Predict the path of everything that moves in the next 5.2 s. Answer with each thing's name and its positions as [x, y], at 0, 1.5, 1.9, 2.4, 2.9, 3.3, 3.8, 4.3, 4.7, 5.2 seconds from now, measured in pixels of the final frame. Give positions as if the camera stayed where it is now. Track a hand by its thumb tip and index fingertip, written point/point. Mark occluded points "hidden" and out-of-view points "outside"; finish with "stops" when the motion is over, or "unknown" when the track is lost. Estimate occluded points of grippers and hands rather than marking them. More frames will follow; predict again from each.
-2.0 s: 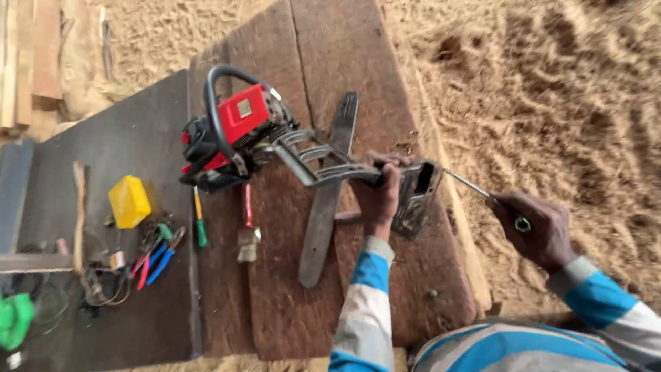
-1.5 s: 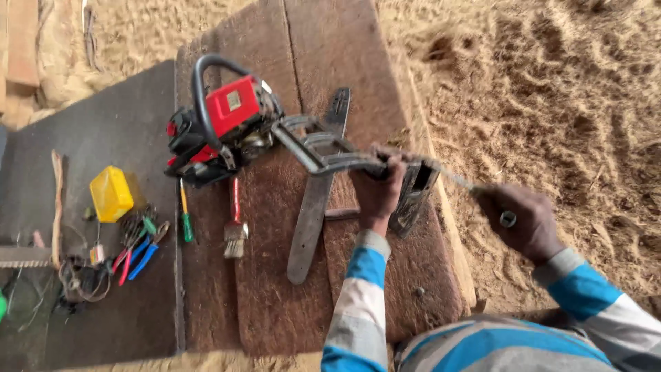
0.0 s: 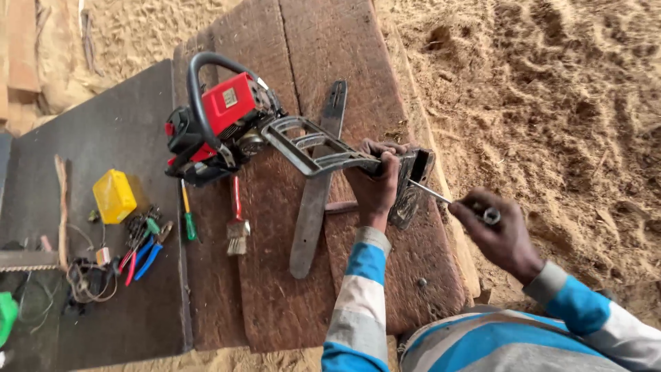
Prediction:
black chainsaw side cover with hand guard: [368, 164] [354, 172] [351, 170] [366, 159] [366, 158] [404, 179] [410, 192] [408, 191] stops
metal T-shaped screwdriver wrench: [450, 203] [441, 210] [443, 205] [461, 181] [458, 197] [493, 207] [463, 217] [463, 210] [444, 237] [436, 239]
left hand: [392, 150]/[387, 156] [373, 156]/[369, 159] [370, 154]/[368, 156] [392, 147]/[387, 152] [391, 147]/[389, 151] [403, 145]/[403, 151] [407, 176]/[390, 206] [402, 176]/[390, 208] [401, 174]/[396, 205] [396, 173]/[401, 196]
right hand: [454, 215]/[455, 218] [451, 211]/[450, 218] [449, 217]/[446, 211] [472, 201]/[468, 194] [468, 206]/[466, 199] [497, 216]/[492, 211] [468, 226]/[458, 208] [468, 226]/[458, 212] [458, 243]/[447, 229] [455, 254]/[438, 236]

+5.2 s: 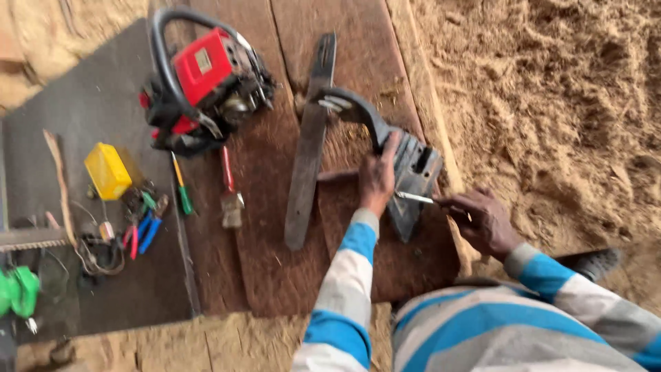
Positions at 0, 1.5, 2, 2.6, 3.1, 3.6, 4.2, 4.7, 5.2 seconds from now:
metal T-shaped screwdriver wrench: [437, 203] [447, 184] [446, 184] [445, 188] [443, 190] [446, 208] [444, 208] [440, 203] [439, 199]
left hand: [394, 135]/[400, 160] [392, 132]/[386, 166] [394, 130]/[394, 166] [392, 131]/[398, 157] [392, 130]/[395, 161] [392, 131]/[394, 162] [390, 132]/[399, 156] [390, 131]/[389, 161] [388, 129]/[389, 160]
right hand: [456, 217]/[438, 200] [456, 194]/[450, 190] [453, 193]/[449, 189] [451, 197]/[448, 194] [457, 199]/[450, 192] [461, 210]/[444, 204] [469, 217]/[444, 206] [458, 211]/[443, 201] [462, 208]/[446, 203]

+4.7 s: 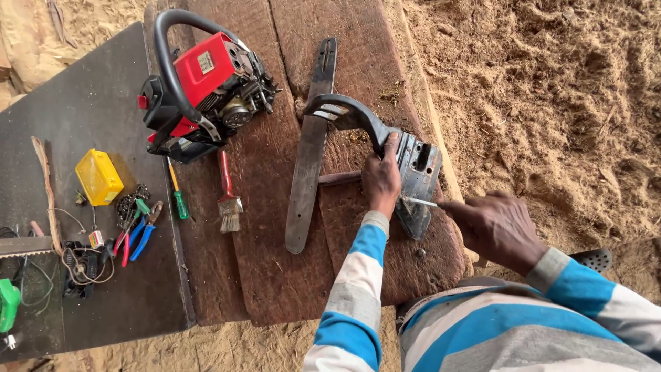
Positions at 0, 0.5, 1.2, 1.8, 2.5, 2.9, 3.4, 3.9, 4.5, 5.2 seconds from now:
right hand: [457, 214]/[442, 204] [460, 210]/[444, 206] [458, 209]/[445, 196] [453, 217]/[442, 203] [450, 209]/[429, 192] [450, 210]/[437, 196] [460, 223]/[438, 206] [459, 214]/[436, 199] [459, 221]/[435, 201] [452, 210]/[432, 194]

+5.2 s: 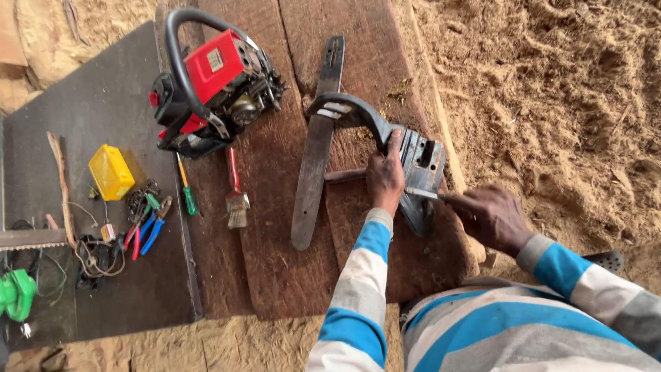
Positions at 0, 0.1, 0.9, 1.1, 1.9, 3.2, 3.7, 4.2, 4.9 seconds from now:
metal T-shaped screwdriver wrench: [441, 196] [441, 198] [454, 186] [464, 186] [452, 177] [445, 190] [451, 162] [433, 191] [445, 180]
left hand: [392, 132]/[396, 160] [394, 133]/[395, 165] [397, 134]/[402, 161] [397, 134]/[402, 166] [393, 134]/[397, 164] [397, 134]/[401, 166] [383, 133]/[398, 166] [383, 137]/[387, 176] [378, 140]/[387, 132]
right hand: [459, 210]/[439, 193] [452, 211]/[442, 196] [465, 196]/[459, 186] [473, 195]/[466, 186] [470, 185]/[460, 178] [455, 197]/[449, 190] [460, 176]/[440, 158] [448, 197]/[429, 188] [452, 190]/[436, 179]

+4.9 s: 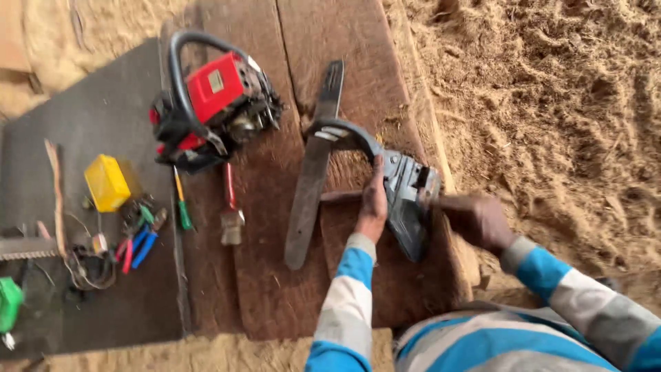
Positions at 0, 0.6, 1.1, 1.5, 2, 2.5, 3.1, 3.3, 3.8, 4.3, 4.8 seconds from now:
black chainsaw side cover with hand guard: [393, 169] [396, 166] [397, 167] [397, 156] [393, 156] [387, 159] [387, 158] [388, 157] [389, 160] [382, 160] [381, 160]
metal T-shaped screwdriver wrench: [440, 203] [438, 174] [445, 177] [438, 199] [438, 181] [427, 204] [438, 178] [437, 184] [427, 200] [423, 207] [423, 208]
left hand: [375, 160]/[383, 152] [377, 157]/[389, 154] [381, 162]/[388, 155] [413, 165]/[396, 167] [405, 168]/[387, 164] [398, 169]/[382, 164] [397, 169]/[383, 167] [399, 170]/[385, 168] [401, 170]/[383, 166] [396, 170]/[376, 187] [397, 169]/[377, 185]
right hand: [446, 212]/[431, 201] [449, 190]/[436, 175] [452, 190]/[443, 177] [460, 211]/[442, 196] [449, 198]/[437, 185] [435, 216]/[428, 206] [441, 189]/[434, 183] [443, 194]/[438, 189] [431, 200]/[428, 199] [427, 210]/[420, 204] [427, 210]/[420, 205]

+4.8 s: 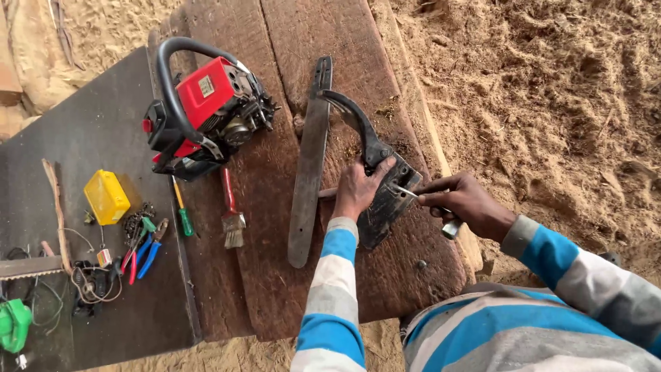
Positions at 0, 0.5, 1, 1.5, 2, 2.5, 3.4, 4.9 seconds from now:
black chainsaw side cover with hand guard: [377, 153] [378, 151] [378, 150] [389, 151] [400, 154] [411, 143] [399, 169] [373, 206]
metal T-shaped screwdriver wrench: [421, 197] [422, 198] [430, 182] [438, 190] [455, 183] [473, 157] [436, 202] [418, 220]
left hand: [393, 160]/[374, 178] [393, 158]/[372, 179] [395, 157]/[373, 176] [407, 160]/[381, 163] [414, 168]/[386, 164] [420, 163]/[391, 142] [402, 198]/[384, 184] [383, 221]/[373, 210]
right hand: [426, 198]/[418, 195] [425, 203]/[419, 198] [432, 186]/[431, 180] [446, 190]/[440, 188] [461, 191]/[454, 187] [476, 150]/[477, 164] [441, 210]/[438, 204] [425, 230]/[416, 218]

